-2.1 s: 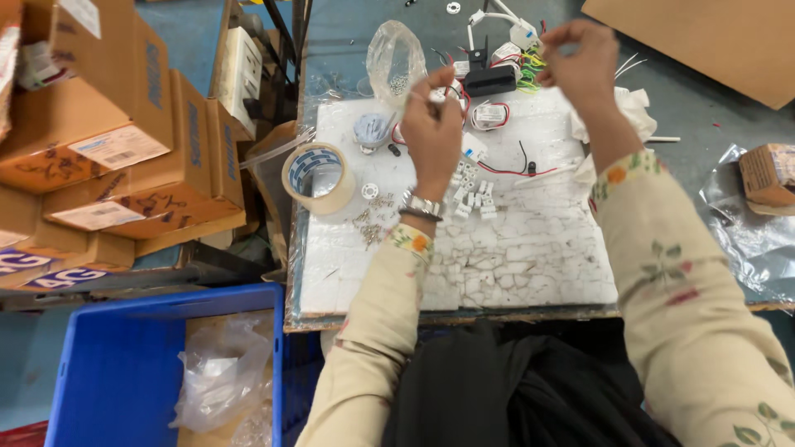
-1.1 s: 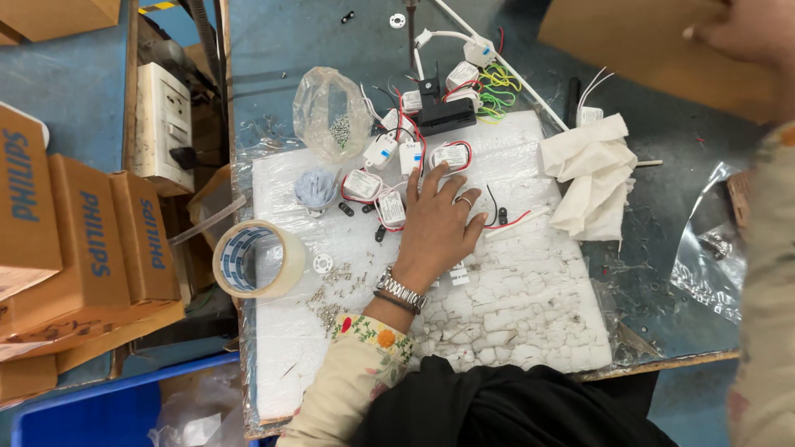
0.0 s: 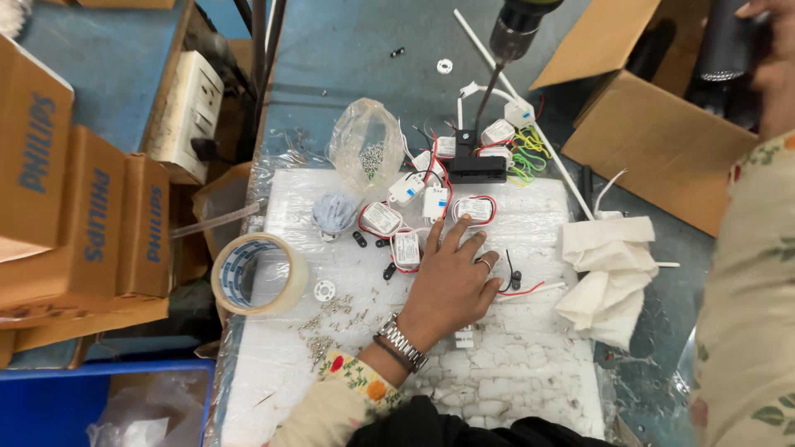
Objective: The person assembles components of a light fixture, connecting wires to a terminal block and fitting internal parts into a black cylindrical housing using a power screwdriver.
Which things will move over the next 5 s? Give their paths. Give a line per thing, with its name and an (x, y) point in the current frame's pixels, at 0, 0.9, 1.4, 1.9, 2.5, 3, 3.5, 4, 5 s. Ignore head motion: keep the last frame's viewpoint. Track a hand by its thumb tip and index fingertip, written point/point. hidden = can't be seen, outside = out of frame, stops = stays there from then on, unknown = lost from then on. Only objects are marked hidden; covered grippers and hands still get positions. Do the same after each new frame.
black cylindrical housing: (727, 37) (549, 398) (571, 371) (581, 362) (552, 354) (526, 383) stops
black track adapter: (476, 166) (476, 166) (476, 166) (519, 198) (443, 340) (424, 343) (424, 343) (395, 335) (358, 313)
white LED driver with wires: (519, 113) (519, 113) (533, 115) (590, 103) (416, 364) (397, 387) (411, 403) (411, 166) (407, 376)
left hand: (498, 283)/(492, 259) (447, 271)/(460, 258) (528, 121)/(540, 106) (593, 126)/(620, 97) (457, 433)/(434, 404) outside/(410, 412) outside/(415, 419) (436, 277)/(423, 217) outside/(428, 412)
right hand: (724, 45)/(724, 22) (563, 387)/(526, 352) (551, 368)/(525, 343) (563, 366)/(528, 340) (542, 353)/(509, 324) (551, 406)/(524, 379) (427, 444)/(430, 429) (467, 237)/(467, 227) (477, 409)/(478, 404)

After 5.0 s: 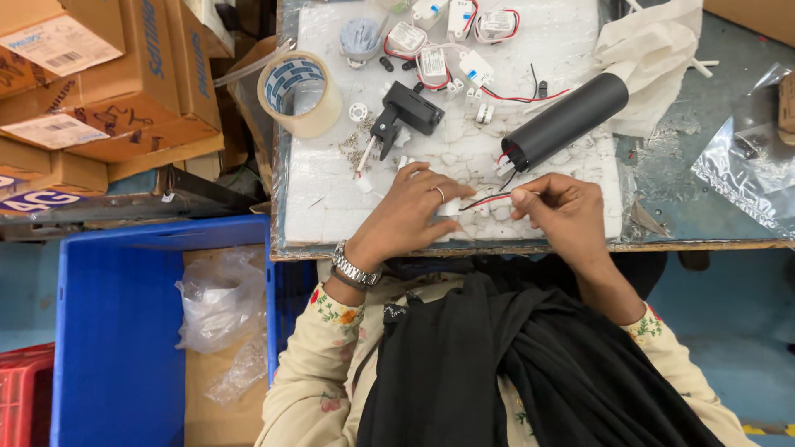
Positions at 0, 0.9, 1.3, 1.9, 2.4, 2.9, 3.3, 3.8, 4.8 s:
white LED driver with wires: (447, 206) (453, 222) (442, 224) hidden hidden hidden hidden hidden hidden
left hand: (456, 227)/(470, 196) (460, 236)/(466, 208) (455, 238)/(454, 206) (478, 219)/(477, 218) (475, 221)/(472, 217) (471, 224)/(465, 225) stops
right hand: (514, 194)/(515, 197) (489, 223)/(494, 217) (504, 221)/(507, 214) (511, 211)/(508, 206) (521, 185)/(516, 176) (508, 173)/(486, 157) (516, 186)/(490, 174) (504, 216)/(485, 194) (502, 228)/(496, 208)

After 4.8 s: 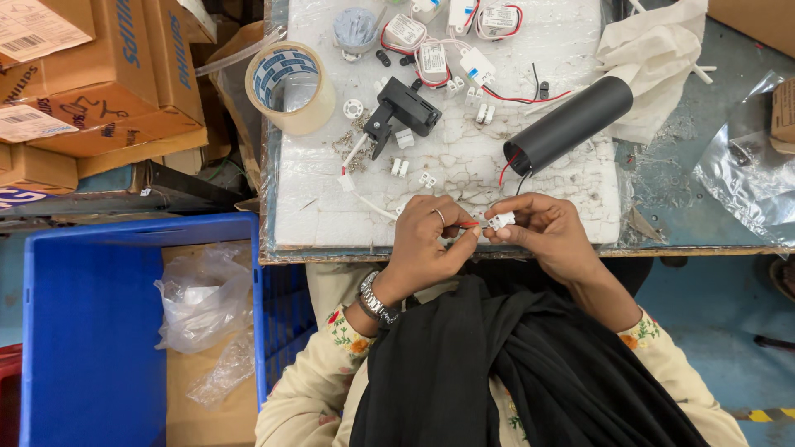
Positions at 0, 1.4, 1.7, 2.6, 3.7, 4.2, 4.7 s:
white terminal block: (502, 221) (500, 219) (502, 220) (550, 180) stops
left hand: (475, 232)/(466, 231) (481, 231)/(473, 231) (481, 230)/(474, 232) (483, 227)/(485, 222) (484, 226)/(487, 219) (485, 222)/(485, 218) (480, 226)/(479, 223)
right hand: (504, 232)/(498, 211) (499, 229)/(500, 204) (502, 229)/(502, 204) (510, 217)/(517, 195) (501, 223)/(529, 194) (499, 215)/(524, 194) (503, 217)/(510, 186)

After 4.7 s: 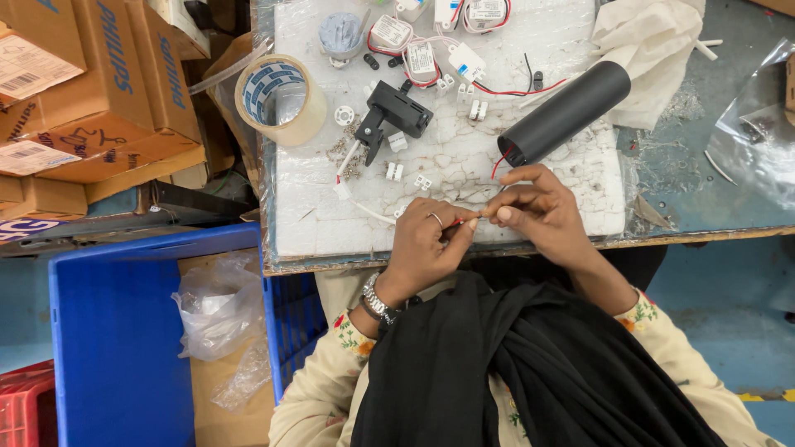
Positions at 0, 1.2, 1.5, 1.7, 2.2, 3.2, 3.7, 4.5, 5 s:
white terminal block: (542, 172) (542, 172) (542, 172) (542, 172) (526, 200) (485, 213) (485, 210) (491, 207) (490, 213)
right hand: (499, 212)/(504, 180) (483, 222)/(483, 180) (507, 205)/(503, 173) (545, 180)/(542, 164) (529, 204)/(520, 183) (486, 222)/(495, 187) (484, 218)/(496, 195) (500, 206)/(493, 194) (492, 217)/(491, 200)

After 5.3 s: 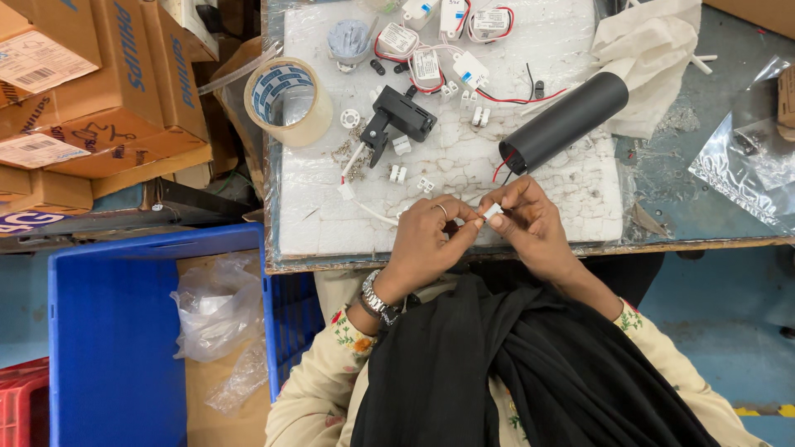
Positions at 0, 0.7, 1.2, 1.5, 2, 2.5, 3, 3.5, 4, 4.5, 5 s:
white terminal block: (492, 212) (487, 205) (478, 192) (480, 182) (487, 194) (493, 193) (502, 191) (501, 190) (502, 188) (503, 188) (495, 185)
left hand: (477, 224)/(471, 224) (470, 216)/(469, 213) (450, 200)/(468, 177) (487, 198)/(475, 179) (512, 206)/(498, 187) (507, 202)/(498, 185) (513, 203)/(506, 184) (514, 200)/(505, 185) (515, 198)/(506, 185) (513, 193)/(513, 182) (502, 196)/(495, 180)
right hand: (492, 219)/(505, 204) (504, 206)/(506, 188) (504, 177)/(491, 163) (505, 178)/(499, 168) (534, 185)/(518, 174) (531, 185)/(523, 178) (529, 188)/(523, 181) (529, 186)/(541, 177) (529, 189)/(538, 179) (523, 190)/(533, 180) (530, 181)/(537, 177)

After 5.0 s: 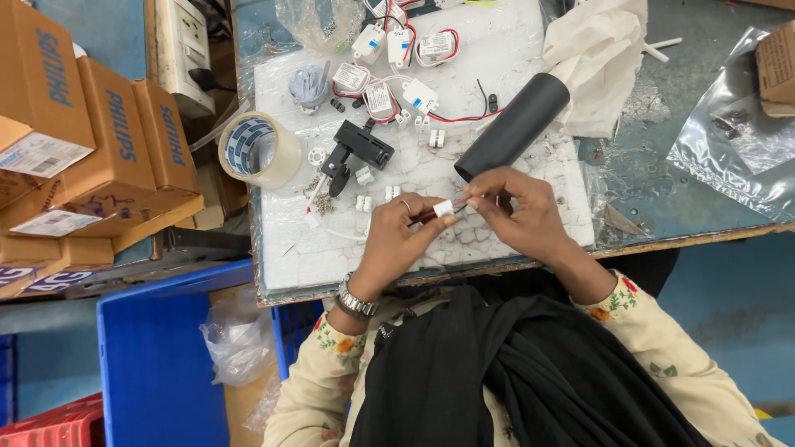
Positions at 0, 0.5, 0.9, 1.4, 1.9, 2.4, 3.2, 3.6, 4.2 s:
black track adapter: (358, 149) (358, 149) (358, 149) (358, 149) (358, 149) (358, 149) (358, 149) (358, 149) (329, 129)
white LED driver with wires: hidden hidden hidden hidden hidden hidden hidden (371, 241) (326, 222)
white terminal block: (443, 209) (423, 190) (436, 207) (438, 210) (443, 211) (444, 211) (446, 215) (450, 225) (423, 208)
left hand: (449, 219)/(443, 203) (430, 200)/(430, 198) (447, 227)/(434, 209) (450, 226)/(442, 211) (457, 226)/(446, 213) (457, 221)/(449, 208) (462, 230)/(450, 210) (312, 208)/(295, 183) (282, 161)/(265, 127)
right hand: (477, 200)/(481, 197) (467, 223)/(456, 215) (474, 216)/(471, 208) (473, 213)/(477, 209) (475, 214)/(480, 210) (475, 215)/(476, 210) (475, 215)/(475, 212) (522, 186)/(477, 156) (507, 154)/(458, 134)

